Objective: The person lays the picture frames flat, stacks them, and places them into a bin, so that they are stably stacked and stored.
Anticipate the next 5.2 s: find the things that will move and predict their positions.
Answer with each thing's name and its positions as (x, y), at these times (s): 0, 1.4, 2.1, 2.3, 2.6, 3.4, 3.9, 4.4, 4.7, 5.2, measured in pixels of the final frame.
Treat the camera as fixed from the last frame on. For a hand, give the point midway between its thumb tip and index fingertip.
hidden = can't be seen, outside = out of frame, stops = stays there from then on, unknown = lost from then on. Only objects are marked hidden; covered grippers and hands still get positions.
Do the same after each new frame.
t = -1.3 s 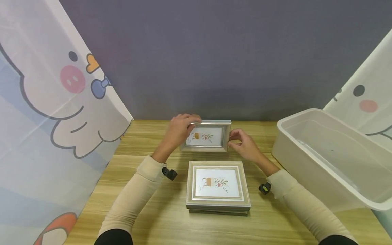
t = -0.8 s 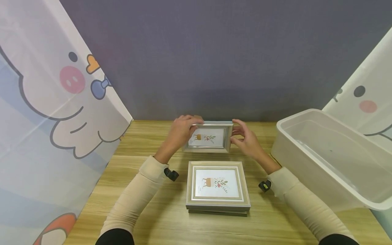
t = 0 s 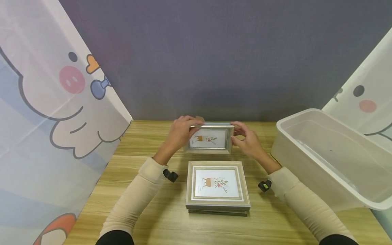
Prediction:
silver-trimmed picture frame: (209, 137) (213, 137) (213, 136) (213, 137) (213, 137) (213, 137) (213, 136) (215, 137) (215, 139) (216, 155)
left hand: (201, 127) (189, 120) (189, 118) (189, 116) (190, 116) (188, 117) (189, 121) (190, 122) (190, 121) (191, 133)
right hand: (232, 132) (241, 131) (241, 130) (241, 130) (240, 131) (241, 131) (242, 130) (245, 128) (245, 127) (243, 139)

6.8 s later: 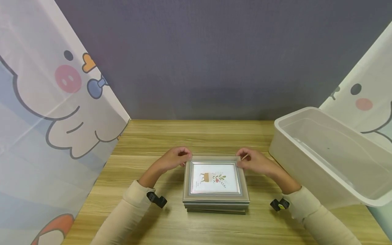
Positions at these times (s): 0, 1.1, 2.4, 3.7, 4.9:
white plastic bin: (331, 156) (331, 156) (332, 156) (318, 148) (282, 138)
right hand: (238, 164) (265, 140) (302, 146) (286, 143) (258, 141)

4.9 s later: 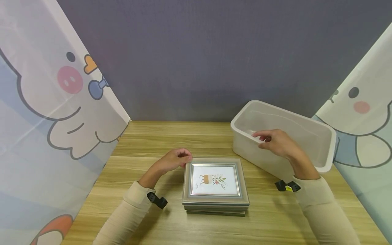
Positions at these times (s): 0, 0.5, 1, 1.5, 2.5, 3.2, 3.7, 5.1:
white plastic bin: (282, 140) (266, 138) (253, 136) (240, 133) (225, 130) (223, 130) stops
right hand: (258, 143) (247, 143) (235, 142) (225, 143) (212, 143) (211, 142) (218, 137) (242, 165)

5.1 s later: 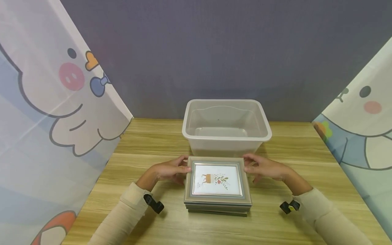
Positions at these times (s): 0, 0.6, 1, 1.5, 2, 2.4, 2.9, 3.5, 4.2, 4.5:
silver-trimmed picture frame: (217, 179) (217, 179) (218, 179) (219, 179) (221, 174) (221, 173) (221, 173) (221, 155) (224, 114) (225, 107)
stack of picture frames: (217, 191) (217, 191) (218, 190) (219, 189) (221, 186) (222, 185) (222, 186) (222, 171) (224, 135) (224, 129)
left hand: (192, 166) (192, 167) (193, 166) (194, 164) (194, 161) (192, 159) (188, 155) (183, 134) (186, 95) (190, 90)
right hand: (245, 166) (243, 169) (244, 168) (248, 167) (248, 164) (252, 159) (255, 154) (255, 133) (257, 98) (255, 96)

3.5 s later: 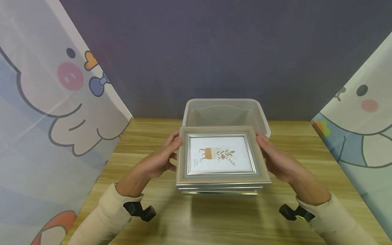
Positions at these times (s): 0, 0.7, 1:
silver-trimmed picture frame: (220, 154) (223, 113) (224, 106)
stack of picture frames: (221, 169) (223, 134) (223, 128)
left hand: (182, 133) (185, 94) (189, 89)
right hand: (254, 132) (255, 97) (254, 95)

